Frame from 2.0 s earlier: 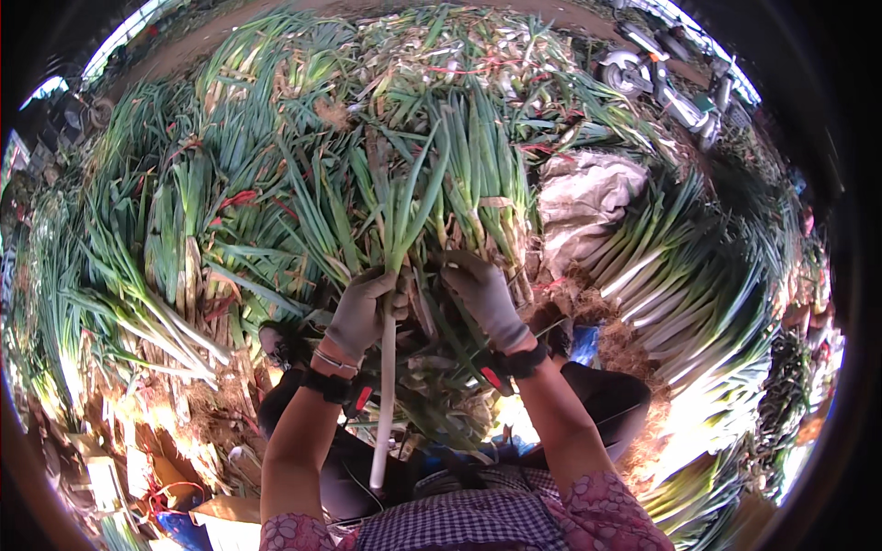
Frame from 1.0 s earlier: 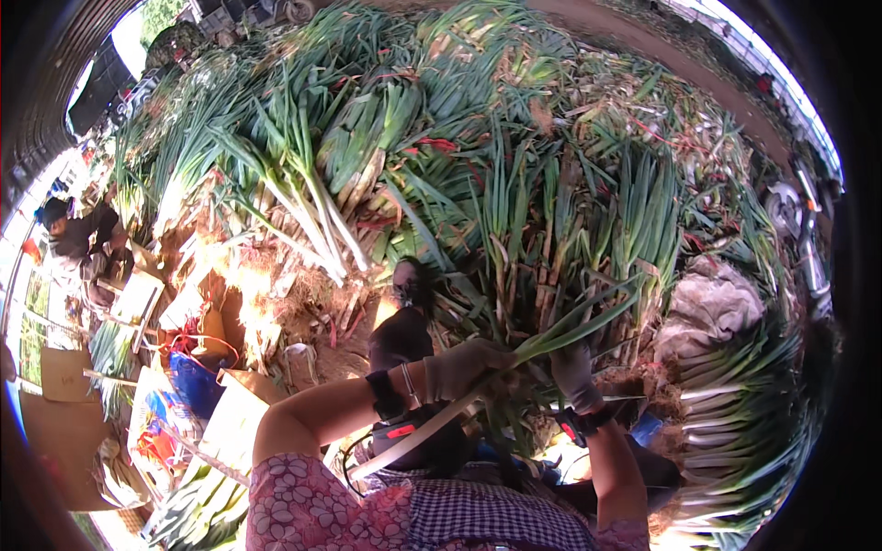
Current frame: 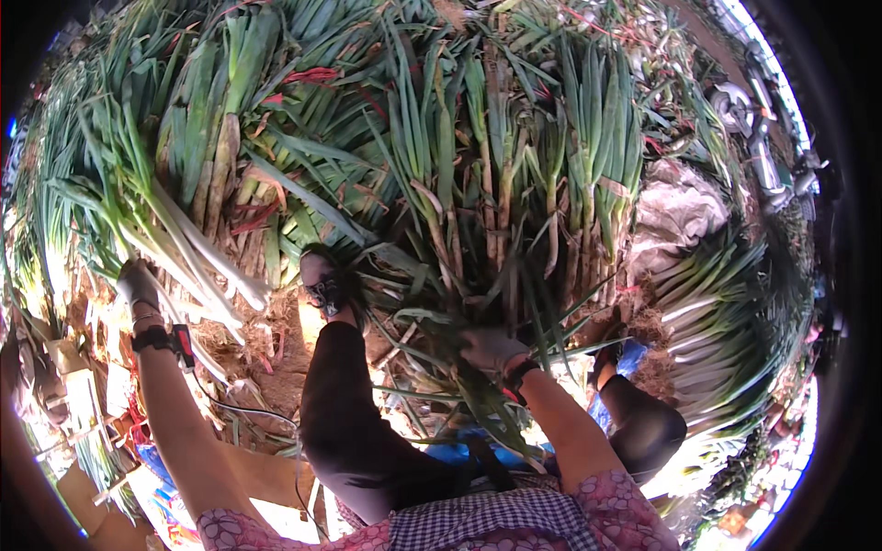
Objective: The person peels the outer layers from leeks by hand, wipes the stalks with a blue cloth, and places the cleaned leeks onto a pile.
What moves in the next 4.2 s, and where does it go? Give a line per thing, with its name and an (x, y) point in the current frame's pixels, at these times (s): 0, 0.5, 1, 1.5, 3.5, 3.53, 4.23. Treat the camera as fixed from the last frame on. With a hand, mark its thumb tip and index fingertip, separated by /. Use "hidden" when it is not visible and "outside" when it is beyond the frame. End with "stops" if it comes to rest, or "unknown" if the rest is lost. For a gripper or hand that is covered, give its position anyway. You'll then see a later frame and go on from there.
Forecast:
leek with short broken leaves: (506, 193) (506, 193) (506, 193) (513, 193) (527, 297) (527, 296) (499, 307)
left hand: (142, 254)/(143, 255) (355, 305)/(357, 244) (516, 295)/(523, 282) (515, 300)/(525, 283) (499, 248)/(530, 253) (497, 248)/(528, 251) (467, 228)/(473, 217)
right hand: (465, 351)/(460, 337) (491, 264)/(483, 258) (487, 266)/(503, 255) (486, 287)/(486, 274) (509, 285)/(515, 260) (504, 283)/(512, 256) (497, 354)/(500, 321)

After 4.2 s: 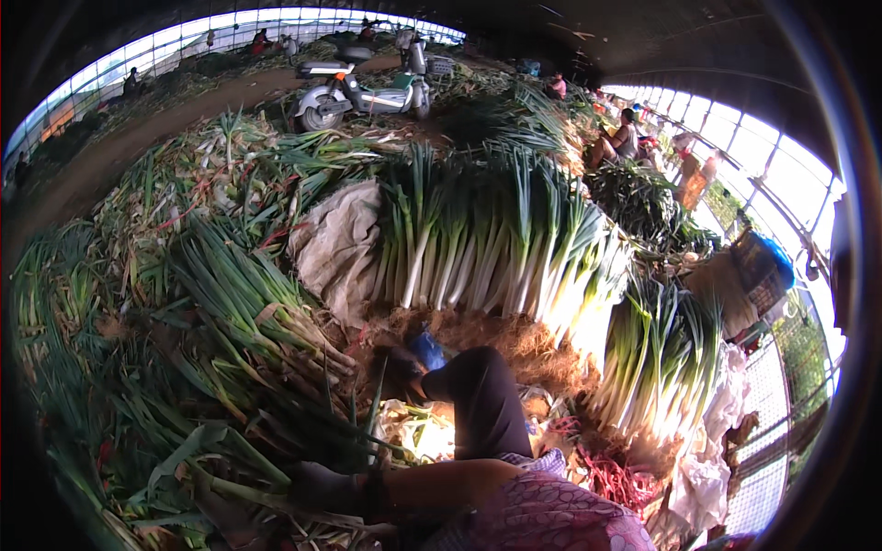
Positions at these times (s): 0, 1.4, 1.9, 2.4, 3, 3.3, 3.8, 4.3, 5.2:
leek with short broken leaves: (234, 489) (218, 490) (213, 490) (213, 495) (234, 484) (236, 483) (227, 493) (218, 515) (220, 497)
left hand: (195, 470)/(199, 459) (207, 478)/(199, 468) (188, 478)/(185, 472) (199, 486)/(197, 477) (215, 484)/(201, 462) (215, 468)/(204, 447) (182, 470)/(177, 456) (162, 491)/(159, 484) (167, 463)/(175, 465)
right hand: (282, 502)/(272, 484) (255, 495)/(249, 485) (246, 496)/(225, 475) (233, 500)/(219, 476) (237, 490)/(233, 474) (252, 490)/(246, 477) (264, 496)/(250, 485) (300, 515)/(298, 507) (294, 511)/(292, 506)

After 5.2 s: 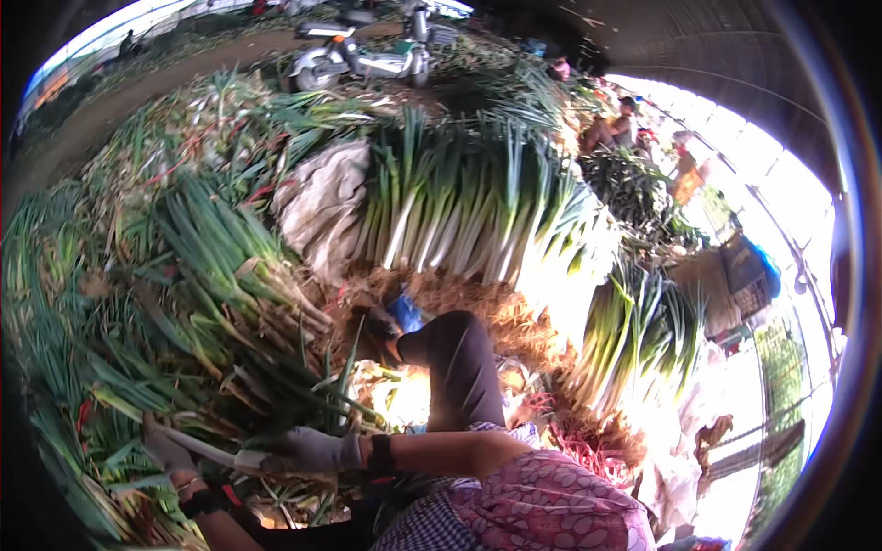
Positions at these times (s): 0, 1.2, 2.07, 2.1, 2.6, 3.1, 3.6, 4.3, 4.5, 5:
leek with short broken leaves: (193, 444) (183, 390) (186, 367) (193, 365) (201, 394) hidden (124, 539) stops
thick leek with withered brown leaves: (151, 415) (151, 415) (151, 415) (151, 415) (151, 415) (151, 415) (151, 415) (129, 343) (130, 341) (125, 447)
left hand: (144, 405)/(152, 408) (194, 373)/(200, 378) (218, 397)/(218, 405) (225, 399)/(223, 406) (244, 438)/(235, 438) (122, 524)/(127, 523) (159, 539)/(164, 541) (225, 457)/(220, 440) (219, 433)/(221, 422) (216, 396)/(223, 388)
right hand: (266, 462)/(265, 457) (261, 430)/(252, 421) (257, 357)/(250, 345) (245, 339)/(242, 320) (291, 302)/(291, 290) (283, 424)/(276, 420) (289, 408)/(288, 405) (238, 402)/(242, 398) (258, 404)/(262, 409) (308, 442)/(303, 431)

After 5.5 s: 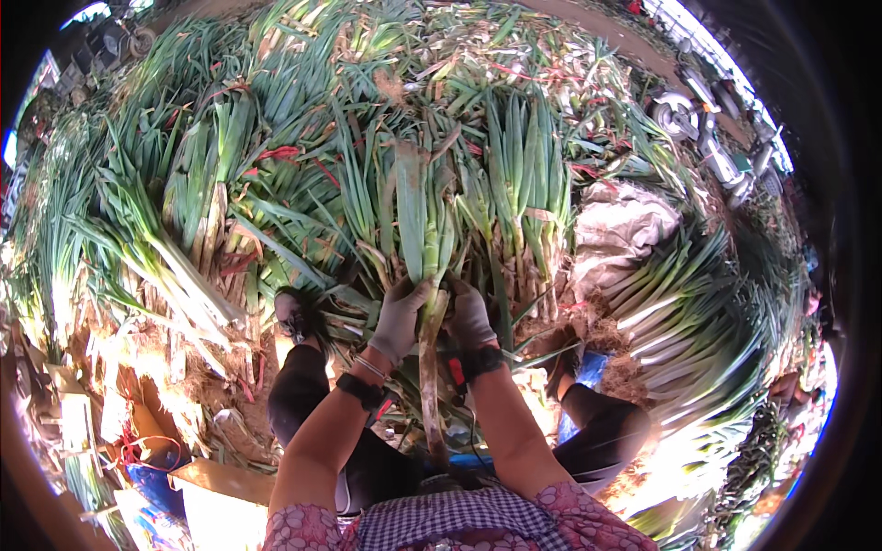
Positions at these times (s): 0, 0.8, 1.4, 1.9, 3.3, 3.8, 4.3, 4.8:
thick leek with withered brown leaves: (431, 300) (377, 297) (374, 318) (367, 306) (355, 358) (330, 370) (350, 304) (344, 349)
left hand: (423, 281)/(432, 272) (385, 248)/(400, 249) (406, 271)/(419, 274) (379, 245)/(401, 250) (423, 267)/(430, 262) (389, 248)/(393, 251) (339, 232)/(338, 227) (392, 261)/(399, 256)
right hand: (440, 283)/(436, 270) (468, 419)/(469, 414) (415, 269)/(431, 260) (464, 360)/(468, 342) (416, 306)/(427, 280) (455, 370)/(454, 356) (456, 361)/(469, 330) (407, 311)/(415, 288)

